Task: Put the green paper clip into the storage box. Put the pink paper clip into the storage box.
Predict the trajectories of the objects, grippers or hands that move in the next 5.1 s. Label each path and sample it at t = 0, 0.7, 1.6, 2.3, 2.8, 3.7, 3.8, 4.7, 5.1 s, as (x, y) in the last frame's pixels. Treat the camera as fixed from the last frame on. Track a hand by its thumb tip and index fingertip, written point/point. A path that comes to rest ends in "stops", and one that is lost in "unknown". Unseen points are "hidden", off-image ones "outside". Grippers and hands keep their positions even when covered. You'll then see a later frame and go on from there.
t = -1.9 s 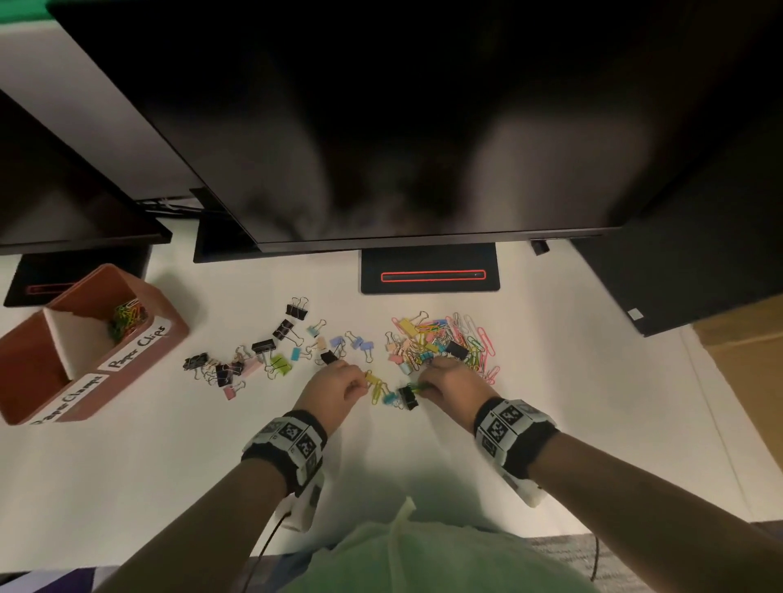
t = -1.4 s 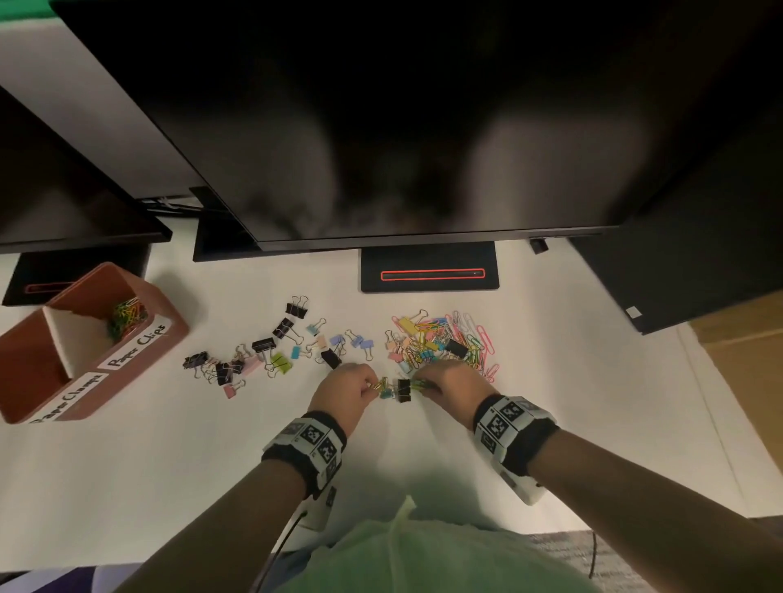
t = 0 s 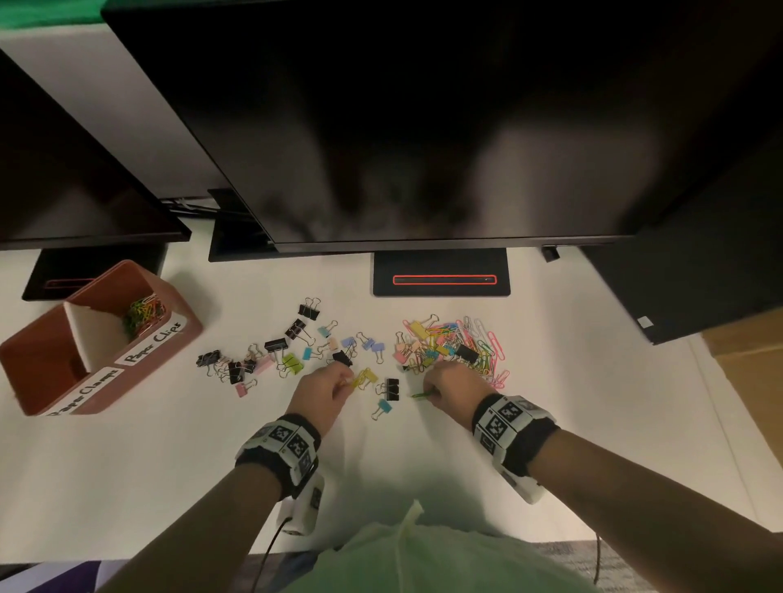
green paper clip: (420, 395) (420, 396) (117, 297) hidden hidden hidden hidden hidden hidden
yellow paper clip: (357, 380) (369, 375) (117, 311) hidden hidden hidden hidden hidden hidden
green paper clip: hidden hidden hidden hidden hidden (440, 333) (440, 333) (432, 331) (381, 320)
left hand: (350, 385)/(353, 379) (362, 372)/(361, 372) (118, 325)/(117, 316) (322, 371)/(332, 355) (386, 387)/(394, 374) (425, 362)/(433, 352) (425, 352)/(436, 327) (429, 335)/(429, 326) (381, 328)/(382, 319)
right hand: (428, 389)/(427, 391) (428, 390)/(428, 391) (115, 303)/(118, 290) (404, 377)/(409, 366) (428, 414)/(422, 407) (476, 371)/(470, 371) (476, 361)/(472, 361) (465, 353)/(461, 348) (448, 344)/(444, 342)

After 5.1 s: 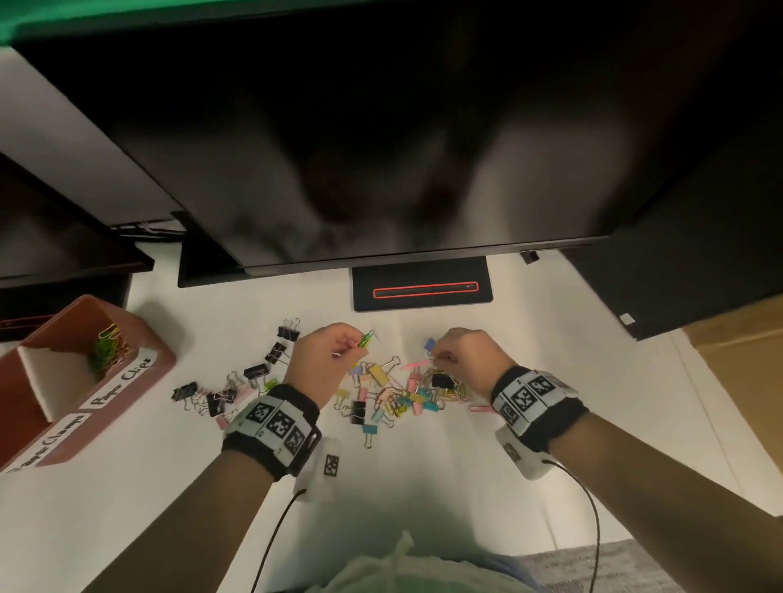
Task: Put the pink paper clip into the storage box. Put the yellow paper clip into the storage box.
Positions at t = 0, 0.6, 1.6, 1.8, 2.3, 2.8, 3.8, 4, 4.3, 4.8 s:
green paper clip: (365, 340) (39, 312) hidden hidden hidden hidden hidden hidden hidden hidden
pink paper clip: (431, 359) (57, 324) hidden hidden hidden hidden hidden hidden hidden hidden
pink paper clip: hidden hidden hidden hidden hidden hidden (438, 379) (420, 376) (314, 344) (51, 341)
left hand: (366, 348)/(366, 338) (48, 328)/(49, 331) (387, 380)/(391, 363) (430, 393)/(424, 360) (414, 367)/(414, 347) (456, 383)/(455, 364) (418, 367)/(416, 363) (384, 359)/(378, 357) (257, 346)/(248, 346) (26, 348)/(42, 350)
right hand: (436, 358)/(432, 356) (81, 322)/(83, 318) (455, 377)/(457, 341) (477, 419)/(478, 353) (467, 373)/(457, 356) (473, 388)/(468, 349) (449, 378)/(448, 377) (428, 375)/(426, 373) (313, 347)/(311, 345) (42, 351)/(60, 328)

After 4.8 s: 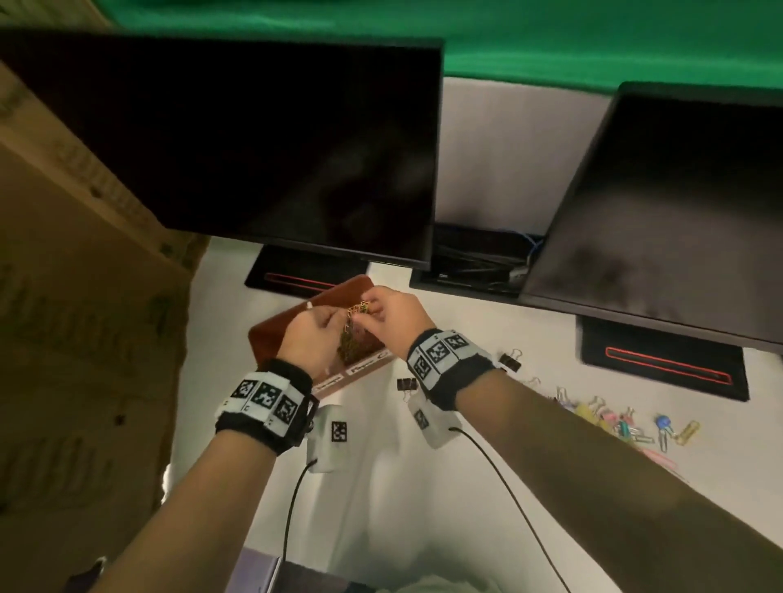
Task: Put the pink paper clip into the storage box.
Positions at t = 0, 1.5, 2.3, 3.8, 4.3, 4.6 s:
yellow paper clip: (688, 432) (688, 432) (671, 462) hidden (661, 454) (656, 455)
left hand: (345, 310)/(351, 314) (609, 425)/(607, 403) (631, 454)/(625, 450) (618, 438)/(617, 434) (650, 451)/(650, 442) (645, 446)/(640, 439)
right hand: (357, 317)/(362, 300) (681, 474)/(673, 470) (692, 466)/(682, 454) (666, 448)/(652, 442) (682, 462)/(670, 441) (675, 456)/(665, 450)

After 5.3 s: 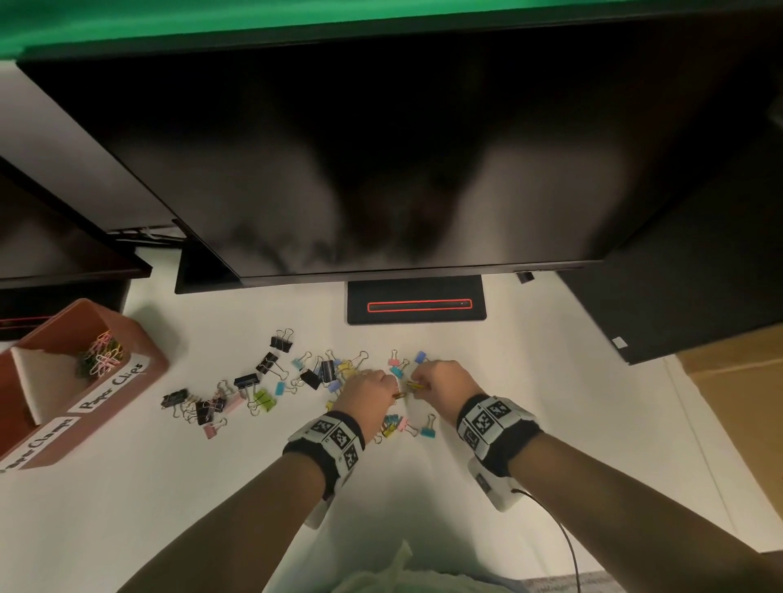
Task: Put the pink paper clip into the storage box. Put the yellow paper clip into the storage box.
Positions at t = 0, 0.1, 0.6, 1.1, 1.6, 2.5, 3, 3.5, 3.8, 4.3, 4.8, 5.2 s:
yellow paper clip: (414, 386) (414, 387) (404, 398) (129, 347) hidden hidden hidden hidden hidden hidden hidden hidden
pink paper clip: hidden hidden (304, 370) (11, 356) hidden hidden hidden hidden hidden hidden hidden hidden
left hand: (387, 394)/(390, 383) (386, 392)/(389, 381) (318, 371)/(318, 368) (35, 356)/(29, 354) (77, 347)/(91, 333) (349, 359)/(345, 356) (330, 360)/(344, 349) (354, 360)/(359, 359) (364, 394)/(366, 395) (342, 420)/(338, 417) (356, 411)/(354, 405) (348, 410)/(349, 406)
right hand: (415, 390)/(412, 376) (413, 391)/(410, 382) (403, 395)/(406, 395) (123, 354)/(131, 355) (90, 354)/(89, 343) (383, 370)/(374, 346) (385, 393)/(373, 381) (399, 395)/(394, 395) (383, 432)/(386, 433) (414, 424)/(413, 421) (400, 399)/(398, 402) (420, 411)/(416, 410)

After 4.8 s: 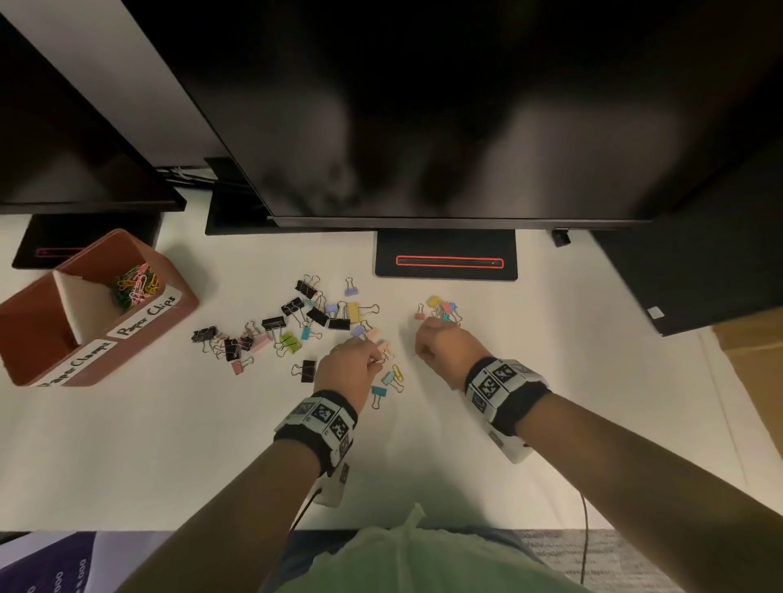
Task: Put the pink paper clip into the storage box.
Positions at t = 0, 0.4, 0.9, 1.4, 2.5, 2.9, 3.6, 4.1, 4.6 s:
left hand: (380, 359)/(378, 354) (372, 358)/(372, 355) (364, 355)/(363, 352) (347, 351)/(352, 343) (359, 372)/(359, 367) (378, 388)/(380, 371) (329, 363)/(330, 353) (282, 358)/(275, 323) (242, 358)/(250, 338)
right hand: (424, 352)/(421, 355) (444, 364)/(440, 363) (452, 355)/(445, 352) (425, 350)/(424, 352) (417, 369)/(411, 366) (453, 320)/(451, 322) (442, 365)/(439, 362) (316, 352)/(317, 355) (340, 381)/(339, 382)

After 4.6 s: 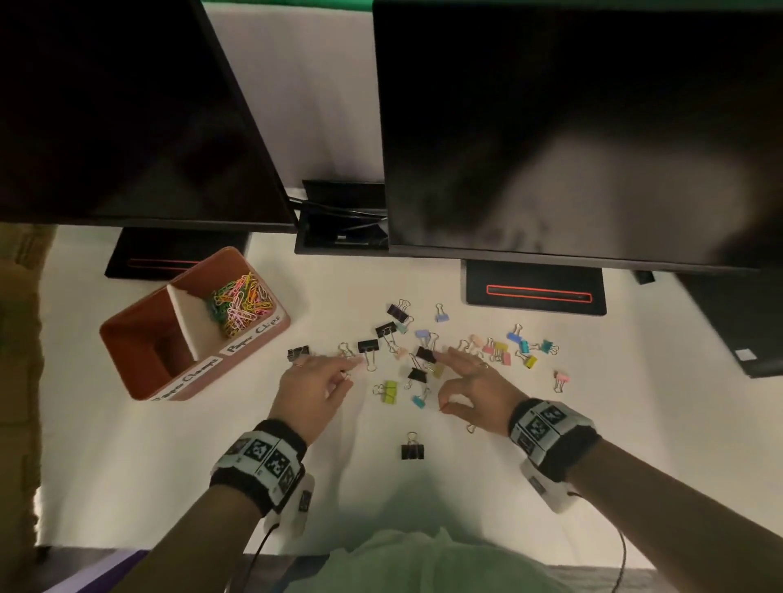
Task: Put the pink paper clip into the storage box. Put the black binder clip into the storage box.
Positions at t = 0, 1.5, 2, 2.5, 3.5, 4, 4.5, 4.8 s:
bunch of black binder clips: (298, 352) (331, 379) (310, 384) (169, 345) (162, 345) stops
small black and pink binder clips: hidden (357, 380) (366, 360) (225, 335) (162, 372) stops
black binder clip: hidden hidden hidden hidden (383, 358) (381, 358) (381, 357) (288, 347)
pink binder clip: (331, 389) (331, 389) (331, 389) (332, 391) (333, 395) (342, 368) (337, 375) (241, 357)
left hand: (350, 381)/(357, 361) (333, 397)/(329, 368) (307, 395)/(310, 378) (161, 358)/(147, 337) (324, 401)/(337, 392) (341, 377)/(350, 345) (339, 379)/(338, 375) (254, 365)/(250, 358)
right hand: (443, 408)/(440, 408) (346, 386)/(340, 370) (358, 366)/(354, 347) (210, 346)/(197, 328) (368, 384)/(370, 338) (374, 368)/(366, 335) (370, 370)/(369, 354) (277, 364)/(272, 339)

